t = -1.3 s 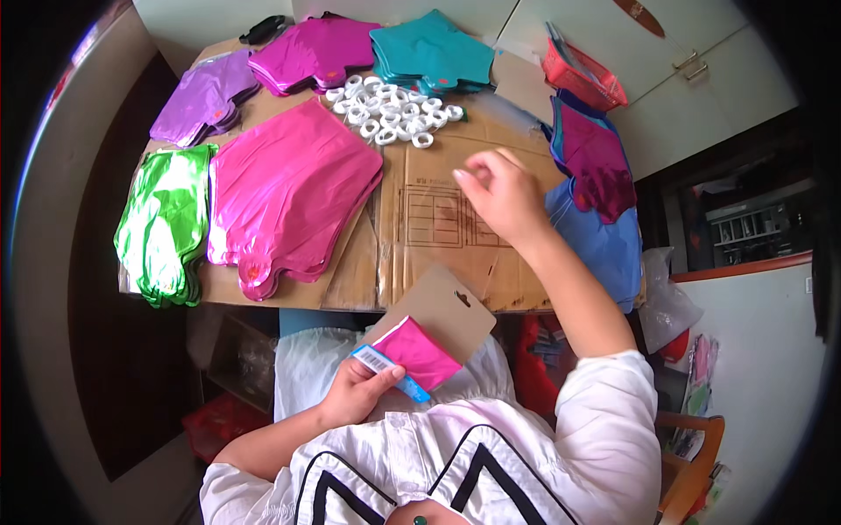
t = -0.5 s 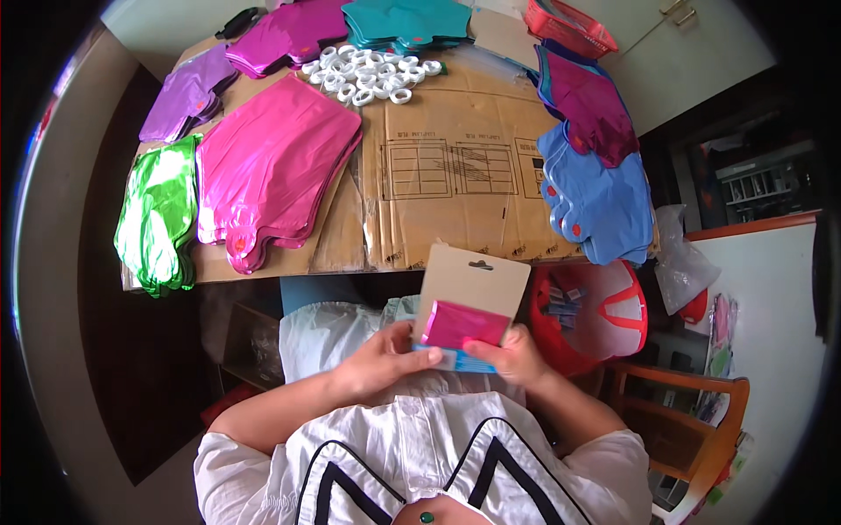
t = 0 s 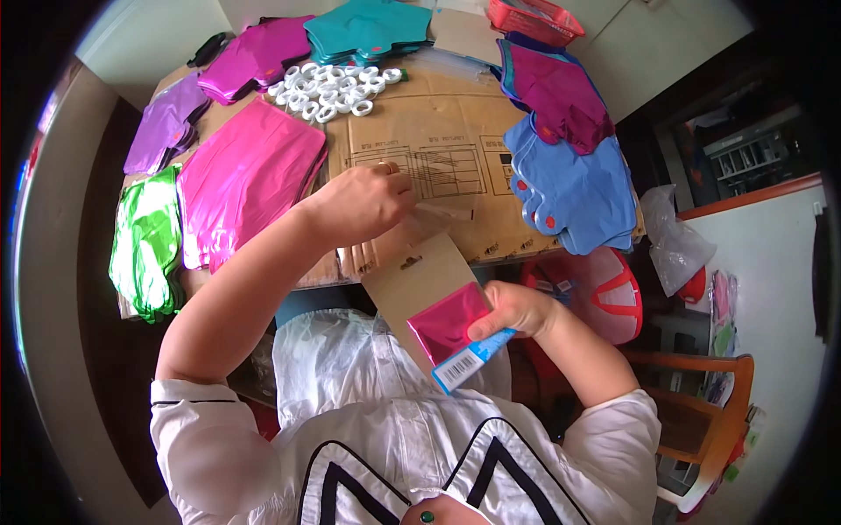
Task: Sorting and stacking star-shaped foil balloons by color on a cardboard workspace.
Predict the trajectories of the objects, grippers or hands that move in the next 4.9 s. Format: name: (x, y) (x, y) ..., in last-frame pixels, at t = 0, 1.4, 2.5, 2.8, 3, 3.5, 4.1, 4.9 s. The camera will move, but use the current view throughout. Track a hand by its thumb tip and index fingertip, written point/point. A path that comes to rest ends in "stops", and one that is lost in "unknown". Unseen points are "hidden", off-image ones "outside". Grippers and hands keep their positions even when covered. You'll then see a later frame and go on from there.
cardboard backing card with folded pink balloon: (438, 312) (418, 290) (426, 270) (424, 267) (422, 266) (418, 251) (405, 240) (417, 255)
clear plastic packaging sleeve: (418, 228) (411, 265) (424, 258) (426, 261) (425, 261) (424, 243) (411, 235) (421, 250)
left hand: (388, 213)/(397, 199) (385, 289)/(395, 269) (381, 300)/(403, 286) (398, 290)/(409, 281) (400, 288)/(408, 278) (380, 290)/(410, 281) (405, 291)/(418, 274) (391, 305)/(410, 299)
right hand: (474, 334)/(455, 323) (432, 321)/(422, 289) (438, 298)/(424, 277) (445, 299)/(467, 280) (447, 341)/(449, 302) (456, 296)/(440, 278) (442, 283)/(431, 260) (463, 292)/(470, 272)

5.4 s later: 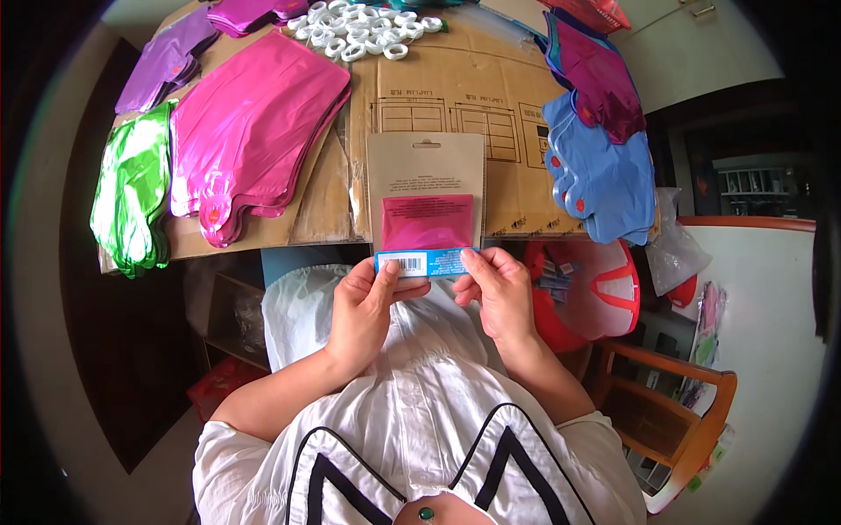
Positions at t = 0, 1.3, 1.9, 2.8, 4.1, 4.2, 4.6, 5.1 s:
cardboard backing card with folded pink balloon: (427, 207) (426, 200) (426, 203) (434, 201) (437, 201) (438, 201) (438, 191) (424, 194)
clear plastic packaging sleeve: (427, 213) (427, 209) (426, 209) (434, 207) (437, 208) (438, 207) (438, 197) (424, 198)
left hand: (391, 260)/(409, 260) (382, 246)/(376, 223) (392, 144)/(384, 115) (415, 118)/(413, 125) (390, 126)/(401, 112) (392, 128)/(403, 113) (389, 137)/(396, 103) (449, 200)/(436, 169)

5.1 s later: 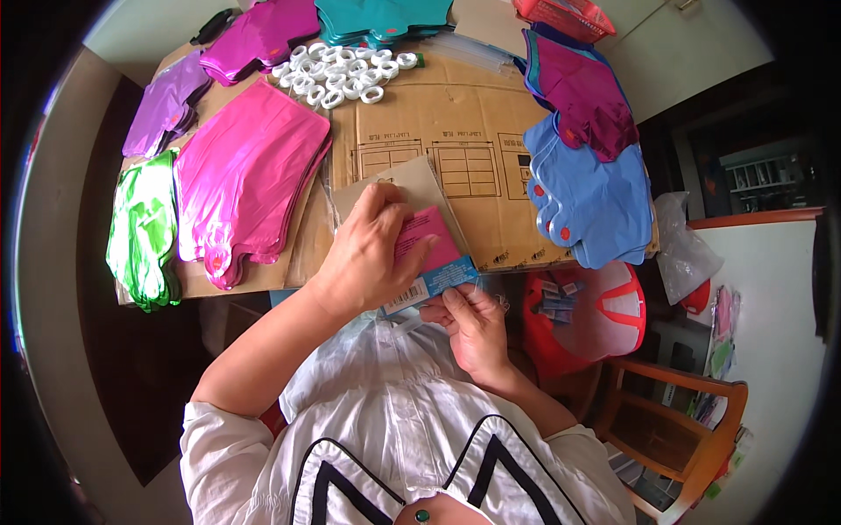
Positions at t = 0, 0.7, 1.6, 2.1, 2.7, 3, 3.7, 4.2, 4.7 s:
cardboard backing card with folded pink balloon: (407, 235) (411, 234) (417, 217) (434, 246) (429, 319) (427, 327) (430, 306) (407, 295) (411, 316)
clear plastic packaging sleeve: (407, 239) (411, 238) (417, 219) (434, 249) (429, 319) (427, 327) (430, 306) (407, 295) (411, 316)
left hand: (428, 241)/(415, 212) (381, 221)/(394, 190) (421, 269)/(410, 214) (380, 242)/(342, 188) (375, 298)/(383, 244) (368, 304)/(377, 251) (374, 309)/(393, 295) (359, 310)/(367, 296) (368, 325)/(384, 302)
right hand: (449, 292)/(437, 288) (451, 288)/(441, 291) (453, 275)/(444, 280) (455, 316)/(454, 306) (458, 318)/(468, 299) (460, 314)/(464, 293) (456, 312)/(464, 271) (475, 320)/(480, 283) (481, 308)/(480, 281)

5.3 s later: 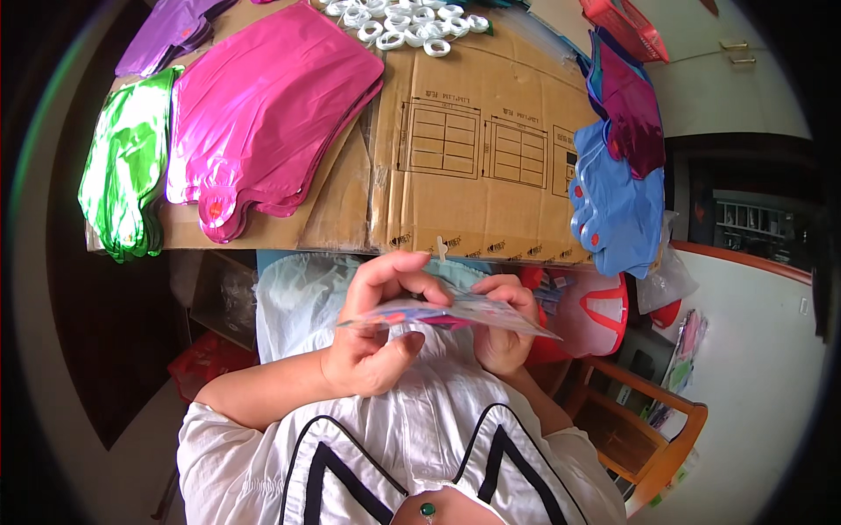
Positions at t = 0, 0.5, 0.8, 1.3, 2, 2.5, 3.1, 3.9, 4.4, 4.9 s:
cardboard backing card with folded pink balloon: (444, 315) (445, 255) (435, 228) (457, 210) (456, 180) (455, 184) (444, 178) (446, 182) (448, 175) (457, 180)
clear plastic packaging sleeve: (444, 315) (445, 257) (434, 233) (457, 213) (455, 184) (454, 188) (443, 182) (445, 187) (447, 179) (454, 183)
thin clear plastic straw: hidden hidden hidden hidden hidden (526, 25) (514, 285) (505, 240) (496, 173) (502, 177)
left hand: (415, 332)/(416, 251) (419, 280)/(423, 242) (416, 234)/(391, 172) (463, 255)/(468, 183) (467, 256)/(478, 198) (452, 259)/(456, 220) (443, 247)/(454, 238) (445, 253)/(452, 240) (439, 252)/(458, 235) (425, 252)/(466, 239)
right hand: (486, 307)/(491, 295) (499, 289)/(491, 272) (472, 294)/(466, 280) (475, 279)/(462, 278) (486, 248)/(468, 258) (543, 53)/(544, 51) (541, 306)/(549, 295) (513, 299)/(510, 270) (519, 251)/(538, 255) (512, 257)/(521, 250)

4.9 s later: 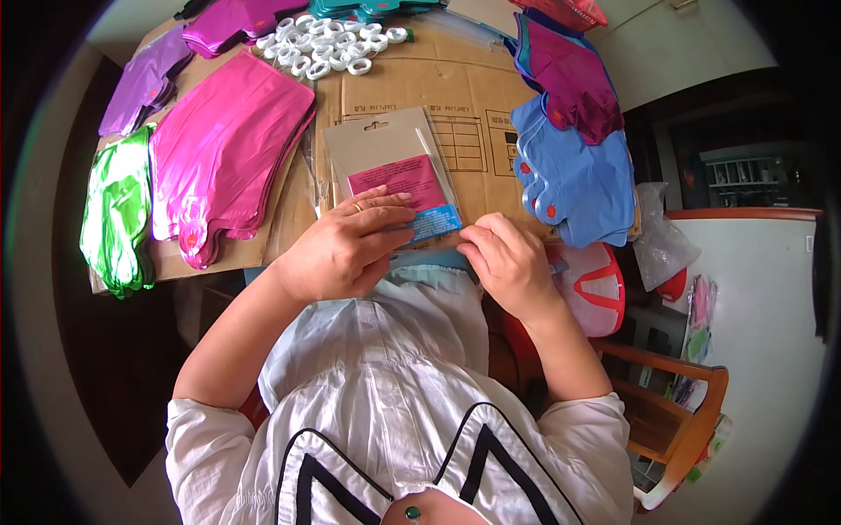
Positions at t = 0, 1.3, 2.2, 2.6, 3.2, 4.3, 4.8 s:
cardboard backing card with folded pink balloon: (393, 180) (400, 176) (404, 175) (401, 173) (399, 186) (372, 188) (385, 238)
clear plastic packaging sleeve: (393, 184) (400, 180) (404, 179) (401, 177) (399, 190) (372, 188) (385, 238)
thin clear plastic straw: (435, 168) (438, 170) (436, 169) (436, 169) (438, 177) (402, 167) (452, 236)
left hand: (377, 252)/(411, 232) (375, 251)/(412, 232) (373, 245)/(411, 234) (373, 245)/(410, 232) (370, 256)/(398, 248) (401, 276)/(437, 226) (392, 304)/(430, 280)
right hand: (468, 245)/(472, 235) (416, 288)/(433, 250) (409, 324)/(403, 320) (381, 321)/(370, 305) (501, 277)/(505, 259) (429, 226)/(455, 213) (444, 299)/(442, 303)

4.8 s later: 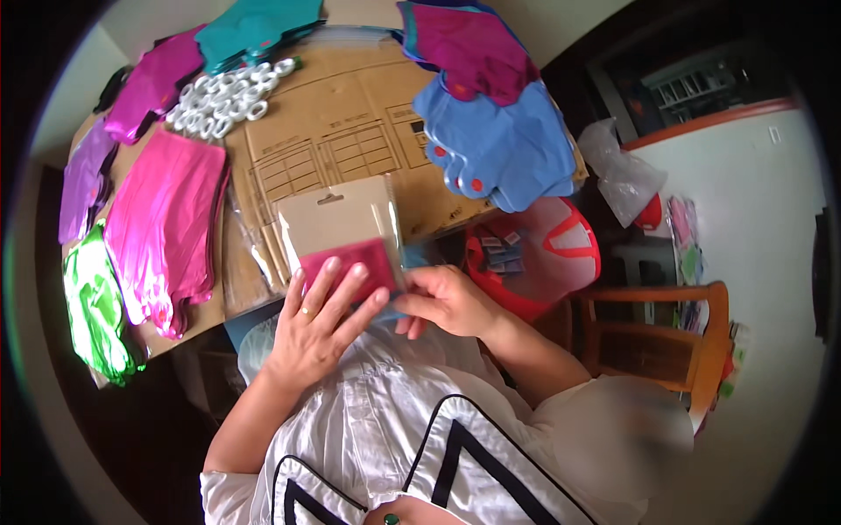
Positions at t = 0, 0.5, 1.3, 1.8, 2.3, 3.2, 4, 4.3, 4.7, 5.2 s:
cardboard backing card with folded pink balloon: (344, 256) (512, 254) (512, 254) (512, 254) (512, 254) (512, 254) hidden hidden hidden hidden
clear plastic packaging sleeve: (344, 256) (512, 254) (512, 254) (512, 254) (512, 254) (512, 254) hidden hidden hidden hidden
red fabric bag with white lining: (534, 257) (531, 258) (527, 253) (529, 254) (538, 244) (545, 234) (501, 271) stops
left hand: (351, 321)/(376, 288) (308, 325)/(321, 304) (293, 303)/(306, 278) (293, 303)/(308, 279) (287, 299)/(302, 275) (279, 295)/(289, 270) (286, 330)/(298, 312) (200, 338)/(199, 327) (172, 330)/(159, 323) (168, 318)/(155, 308)
right hand: (397, 302)/(398, 306) (556, 273)/(581, 255) (568, 271)/(563, 266) (566, 269)/(562, 273) (462, 247)/(474, 241) (486, 213)/(486, 206) (446, 244)/(448, 237) (226, 210)/(233, 203) (178, 290)/(182, 268) (170, 264)/(178, 258)

